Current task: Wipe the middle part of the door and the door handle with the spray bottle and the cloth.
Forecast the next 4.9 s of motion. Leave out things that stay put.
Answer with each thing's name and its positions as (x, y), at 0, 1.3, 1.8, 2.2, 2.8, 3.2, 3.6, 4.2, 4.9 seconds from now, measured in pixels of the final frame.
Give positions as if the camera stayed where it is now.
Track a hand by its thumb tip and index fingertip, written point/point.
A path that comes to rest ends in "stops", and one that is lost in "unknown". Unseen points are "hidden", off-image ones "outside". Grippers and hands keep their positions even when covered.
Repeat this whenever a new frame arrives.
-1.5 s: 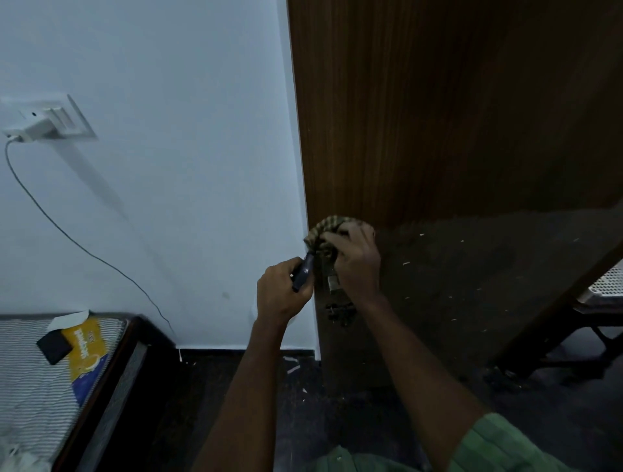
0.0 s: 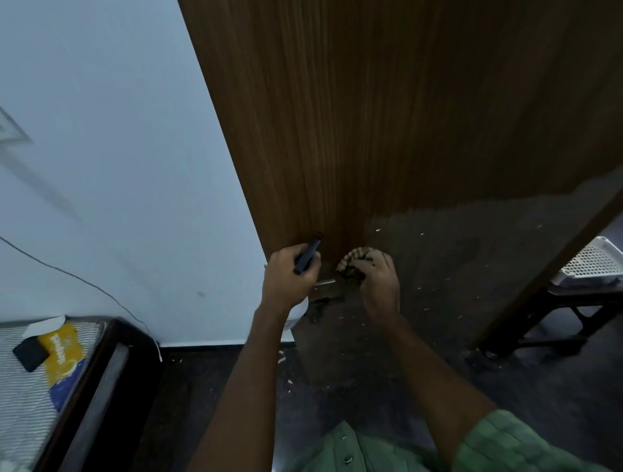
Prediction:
white spray bottle with dark nozzle: (302, 272) (373, 265) (396, 263) (408, 254) (441, 244) (463, 237) (484, 232) (525, 229) (554, 221)
checkered cloth: (354, 261) (392, 251) (421, 222) (421, 242) (470, 201) (486, 207) (503, 207) (531, 206) (562, 195)
left hand: (315, 253)/(312, 268) (383, 231)/(379, 249) (401, 232)/(400, 249) (419, 223)/(414, 240) (448, 215)/(450, 230) (469, 209)/(468, 225) (488, 204)/(488, 221) (527, 201)/(532, 216) (559, 192)/(558, 208)
right hand: (367, 277)/(357, 264) (391, 265)/(388, 253) (425, 230)/(416, 227) (423, 256)/(420, 244) (468, 205)/(462, 205) (485, 213)/(477, 213) (502, 215)/(496, 212) (524, 219)/(523, 213) (561, 207)/(558, 200)

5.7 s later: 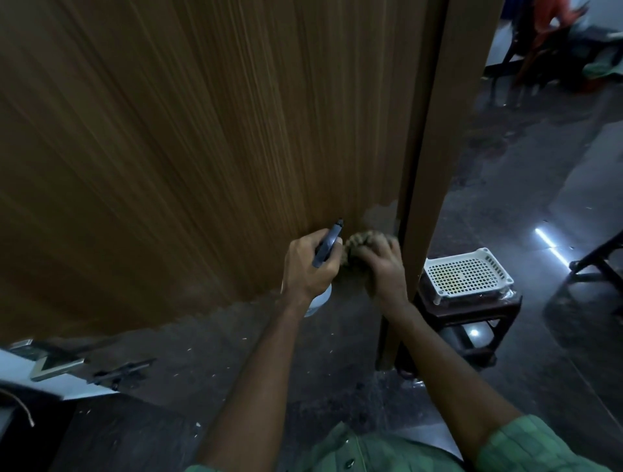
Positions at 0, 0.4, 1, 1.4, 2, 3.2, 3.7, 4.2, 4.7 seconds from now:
white spray bottle with dark nozzle: (321, 270) (330, 271) (329, 285) (327, 304) (311, 332) (282, 332) (266, 335) (245, 345) (228, 353)
checkered cloth: (363, 245) (372, 245) (375, 223) (374, 257) (364, 291) (319, 282) (292, 287) (272, 304) (261, 319)
left hand: (335, 238)/(327, 257) (344, 240)/(335, 259) (344, 256)/(336, 274) (339, 279)/(333, 295) (328, 315)/(320, 328) (296, 308)/(290, 322) (278, 311)/(273, 327) (255, 323)/(251, 340) (238, 331)/(235, 347)
right hand: (357, 263)/(356, 250) (368, 259)/(369, 247) (381, 232)/(372, 228) (376, 267)/(370, 263) (369, 307)/(363, 295) (331, 285)/(323, 285) (301, 292)/(295, 289) (280, 309)/(276, 306) (268, 329)/(266, 321)

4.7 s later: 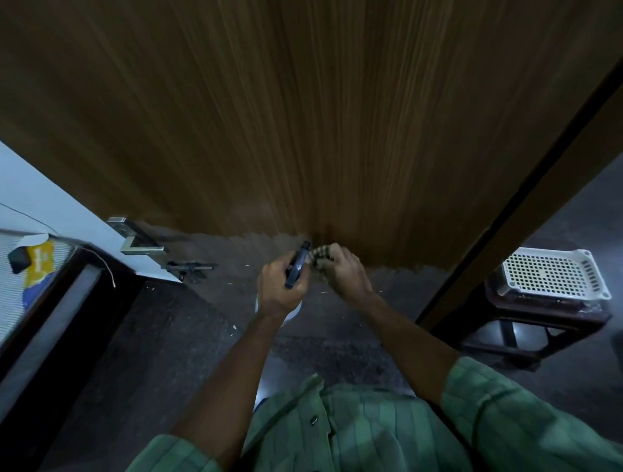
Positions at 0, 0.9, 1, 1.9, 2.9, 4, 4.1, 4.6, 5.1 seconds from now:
white spray bottle with dark nozzle: (290, 280) (244, 276) (241, 276) (195, 270) (155, 277) (122, 289) (121, 293) (108, 300) (86, 297)
checkered cloth: (322, 257) (294, 264) (289, 258) (244, 250) (196, 236) (164, 239) (166, 239) (154, 267) (111, 256)
left hand: (302, 262)/(297, 277) (258, 255)/(249, 270) (255, 257)/(244, 272) (211, 251)/(200, 265) (170, 257)/(154, 271) (139, 273)/(136, 278) (137, 276)/(135, 283) (125, 289)/(117, 297) (100, 280)/(100, 289)
right hand: (327, 269)/(327, 260) (295, 271)/(295, 265) (289, 268)/(287, 261) (245, 258)/(247, 255) (203, 248)/(200, 241) (178, 249)/(173, 232) (182, 249)/(180, 221) (171, 275)/(165, 249) (121, 259)/(112, 250)

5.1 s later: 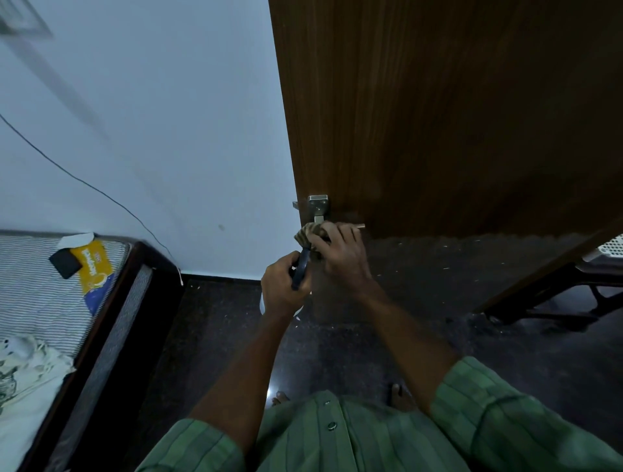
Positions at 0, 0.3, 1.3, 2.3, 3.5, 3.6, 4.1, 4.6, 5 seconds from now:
white spray bottle with dark nozzle: (293, 280) (288, 274) (297, 253) (292, 249) (306, 250) (307, 249) (303, 243) (303, 248) (297, 256)
checkered cloth: (311, 236) (360, 238) (347, 196) (327, 212) (370, 230) (340, 234) (349, 233) (348, 263) (333, 243)
left hand: (307, 261)/(304, 271) (302, 254)/(299, 268) (314, 236)/(311, 244) (306, 229)/(304, 240) (319, 229)/(316, 239) (321, 228)/(318, 238) (316, 224)/(313, 234) (314, 228)/(312, 241) (307, 236)/(303, 251)
right hand: (323, 238)/(314, 229) (381, 239)/(367, 234) (369, 211)/(362, 186) (335, 215)/(329, 212) (338, 242)/(332, 227) (344, 239)/(340, 223) (355, 238)/(350, 221) (363, 242)/(355, 242) (342, 253)/(341, 236)

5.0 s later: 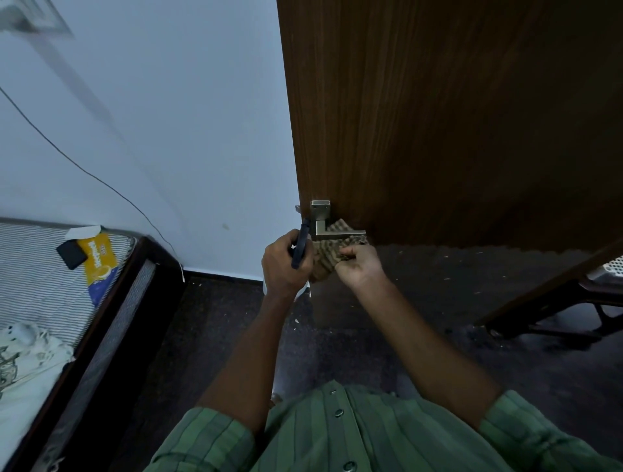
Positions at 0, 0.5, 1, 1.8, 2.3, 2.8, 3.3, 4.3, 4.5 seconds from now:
white spray bottle with dark nozzle: (295, 259) (289, 256) (276, 256) (249, 240) (243, 247) (243, 242) (287, 255) (295, 254) (297, 258)
checkered cloth: (332, 248) (364, 240) (333, 224) (291, 275) (296, 226) (301, 241) (328, 251) (339, 239) (348, 238)
left hand: (306, 240)/(302, 254) (299, 235)/(297, 250) (287, 234)/(284, 250) (264, 222)/(260, 236) (259, 232)/(255, 243) (260, 226)/(254, 238) (305, 246)/(304, 249) (312, 243)/(310, 246) (313, 248)/(312, 250)
right hand: (340, 258)/(340, 242) (365, 246)/(366, 221) (323, 247)/(308, 232) (289, 274)/(289, 251) (303, 244)/(301, 220) (302, 266)/(301, 235) (328, 258)/(333, 246) (336, 245)/(342, 231) (353, 244)/(360, 226)

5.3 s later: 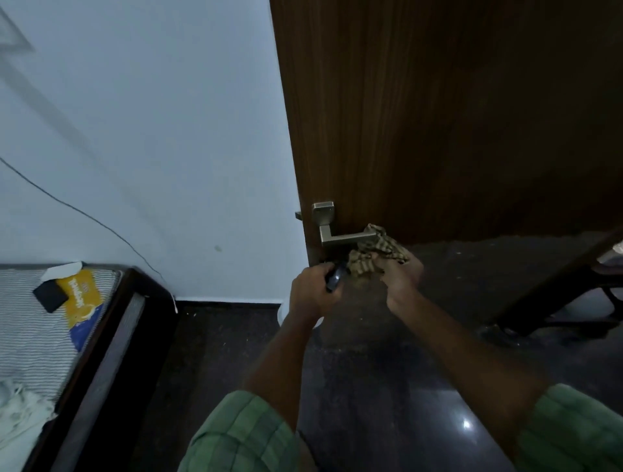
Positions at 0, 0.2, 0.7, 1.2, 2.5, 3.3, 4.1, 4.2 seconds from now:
white spray bottle with dark nozzle: (316, 292) (320, 296) (334, 293) (324, 315) (306, 319) (319, 319) (294, 320) (292, 320)
checkered cloth: (375, 251) (377, 252) (361, 253) (358, 263) (358, 251) (347, 279) (320, 285) (320, 276)
left hand: (341, 276)/(336, 279) (339, 279)/(335, 285) (343, 280)/(341, 286) (334, 288)/(333, 309) (318, 295)/(311, 318) (331, 298)/(328, 316) (303, 299)/(298, 319) (299, 300)/(296, 321)
right hand: (372, 256)/(383, 245) (375, 255)/(385, 243) (363, 262)/(369, 245) (343, 271)/(343, 259) (354, 255)/(349, 243) (342, 281)/(341, 274) (321, 286)/(319, 282) (317, 280)/(314, 272)

